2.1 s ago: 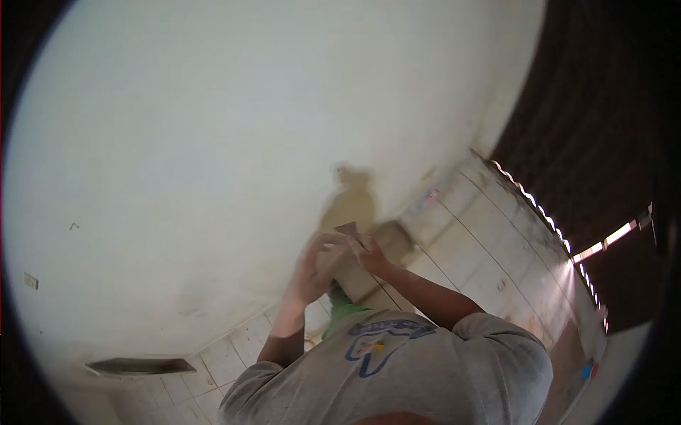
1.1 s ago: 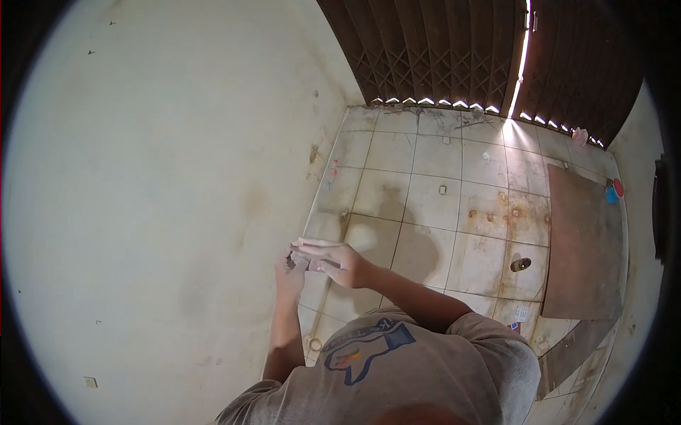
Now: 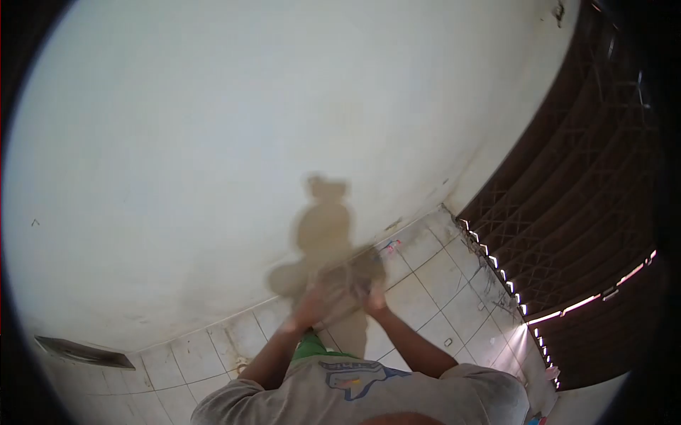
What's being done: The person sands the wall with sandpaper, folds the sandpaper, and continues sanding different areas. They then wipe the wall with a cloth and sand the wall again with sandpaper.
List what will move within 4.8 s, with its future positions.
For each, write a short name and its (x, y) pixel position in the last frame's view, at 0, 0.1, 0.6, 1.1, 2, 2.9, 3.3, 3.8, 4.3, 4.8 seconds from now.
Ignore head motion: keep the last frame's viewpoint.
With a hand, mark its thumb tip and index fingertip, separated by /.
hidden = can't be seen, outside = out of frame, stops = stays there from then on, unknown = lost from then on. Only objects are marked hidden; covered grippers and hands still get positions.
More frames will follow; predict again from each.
folded sandpaper sheet: (360, 289) (365, 237) (323, 138) (391, 100) (281, 162) (287, 130) (360, 121) (365, 111) (359, 124) (312, 117)
left hand: (338, 295)/(326, 264) (323, 265)/(315, 235) (309, 255)/(314, 235) (293, 225)/(284, 217) (264, 204)/(274, 200) (247, 223)/(256, 220) (252, 232)/(262, 232) (276, 221)/(286, 222) (272, 206)/(279, 208) (260, 203)/(271, 212)
right hand: (355, 286)/(349, 278) (361, 240)/(359, 230) (305, 155)/(317, 136) (354, 111)/(363, 99) (275, 176)/(275, 155) (279, 147)/(275, 129) (349, 125)/(356, 119) (351, 116)/(361, 102) (352, 135)/(348, 124) (302, 133)/(304, 118)

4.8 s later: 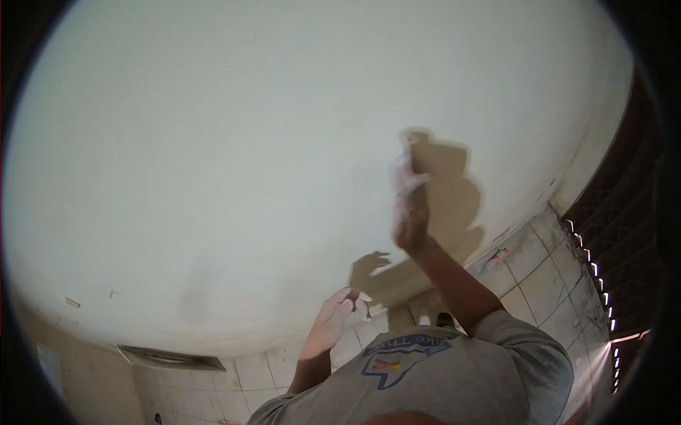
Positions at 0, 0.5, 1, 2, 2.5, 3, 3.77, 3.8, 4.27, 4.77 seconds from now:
folded sandpaper sheet: (410, 173) (485, 124) (484, 148) (436, 158) (457, 182) (401, 194) (400, 190) (423, 169) (382, 192) (448, 285)
left hand: (353, 299)/(368, 301) (378, 284)/(384, 285) (398, 263)/(405, 265) (356, 304)/(372, 302) (343, 307)/(353, 299) (352, 301)/(363, 294) (349, 303)/(355, 296) (347, 302)/(353, 295) (349, 310)/(359, 309) (441, 304)/(448, 275)
right hand: (399, 199)/(400, 174) (469, 138)/(477, 123) (469, 170)/(476, 147) (420, 184)/(427, 162) (450, 193)/(457, 170) (397, 219)/(394, 196) (408, 209)/(400, 190) (420, 197)/(415, 177) (376, 219)/(382, 190) (465, 280)/(451, 276)

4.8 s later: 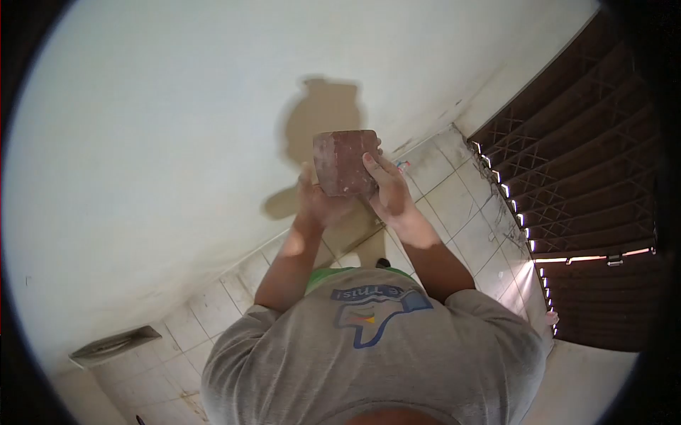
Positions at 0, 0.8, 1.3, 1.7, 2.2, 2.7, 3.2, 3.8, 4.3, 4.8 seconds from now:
folded sandpaper sheet: (345, 161) (317, 142) (344, 71) (273, 55) (237, 80) (262, 88) (285, 97) (307, 93) (318, 66) (259, 60)
left hand: (340, 185)/(343, 152) (340, 146)/(319, 138) (357, 76)/(331, 61) (309, 54)/(274, 46) (276, 73)/(240, 74) (293, 83)/(262, 81) (310, 97)/(282, 93) (320, 95)/(298, 84) (328, 74)/(305, 58) (293, 62)/(263, 50)
right hand: (362, 152)/(346, 150) (458, 113)/(443, 129) (484, 8)/(472, 17) (466, 3)/(455, 14) (459, 2)/(451, 16) (457, 5)/(450, 19) stops

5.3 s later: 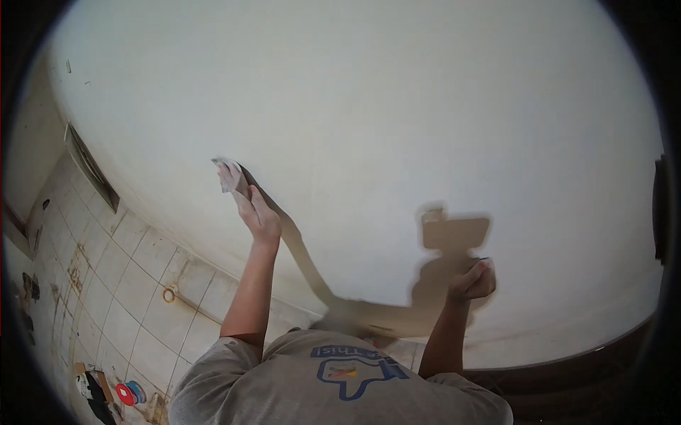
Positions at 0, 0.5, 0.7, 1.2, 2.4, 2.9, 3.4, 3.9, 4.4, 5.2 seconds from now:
folded sandpaper sheet: (231, 175) (277, 223) (236, 182) (257, 202) (259, 219) (275, 207) (285, 190) (230, 177) (262, 213) (241, 199)
left hand: (254, 189)/(236, 165) (293, 232)/(275, 211) (263, 193)/(240, 171) (276, 214)/(261, 190) (270, 233)/(259, 207) (280, 226)/(276, 197) (304, 207)/(287, 177) (247, 181)/(222, 166) (271, 217)/(256, 201) (262, 208)/(250, 189)
right hand: (485, 261)/(473, 270) (465, 271)/(454, 274) (469, 270)/(459, 269) (474, 264)/(460, 262) (460, 254)/(449, 258) (454, 253)/(449, 251) (454, 255)/(448, 254) stops

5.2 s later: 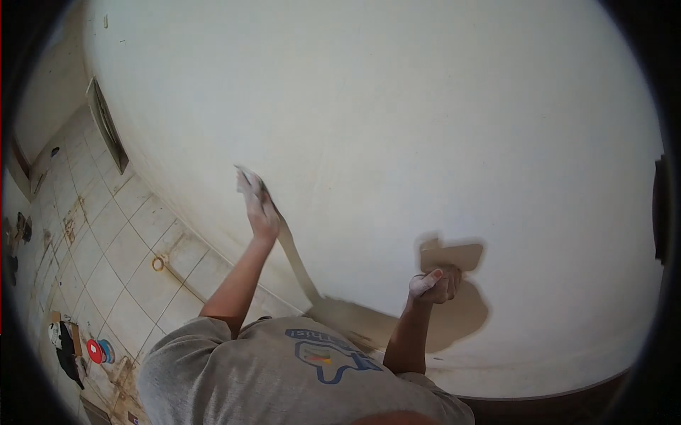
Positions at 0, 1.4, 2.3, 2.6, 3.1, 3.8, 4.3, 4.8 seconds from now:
folded sandpaper sheet: (249, 182) (294, 222) (267, 215) (240, 147) (253, 200) (261, 218) (294, 181) (242, 143)
left hand: (267, 194)/(259, 173) (298, 238)/(303, 215) (277, 227)/(273, 207) (261, 166)/(248, 139) (261, 209)/(252, 189) (273, 223)/(265, 204) (297, 200)/(303, 173) (261, 155)/(249, 134)

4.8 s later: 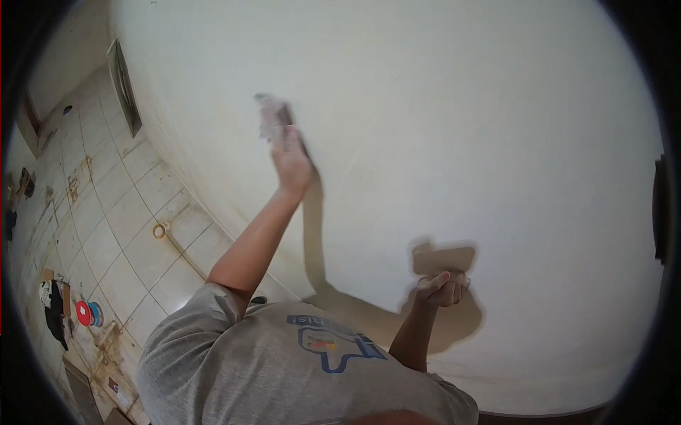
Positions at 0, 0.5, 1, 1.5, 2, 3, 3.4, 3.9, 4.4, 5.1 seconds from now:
folded sandpaper sheet: (273, 117) (274, 157) (309, 183) (273, 101) (262, 135) (309, 141) (259, 111) (294, 162) (307, 177) (303, 183)
left hand: (292, 132)/(281, 110) (286, 176)/(286, 148) (311, 202)/(319, 176) (284, 131)/(284, 99) (276, 158)/(275, 129) (308, 161)/(323, 135) (271, 137)/(276, 108) (289, 177)/(303, 155) (302, 193)/(315, 174) (306, 198)/(318, 179)
right hand: (449, 270)/(441, 275) (453, 273)/(447, 293) (434, 260)/(430, 279) (430, 259)/(425, 287) (431, 261)/(426, 285) (432, 257)/(423, 280) (434, 249)/(426, 272) (434, 251)/(424, 277) (430, 249)/(422, 273) (423, 254)/(424, 284)

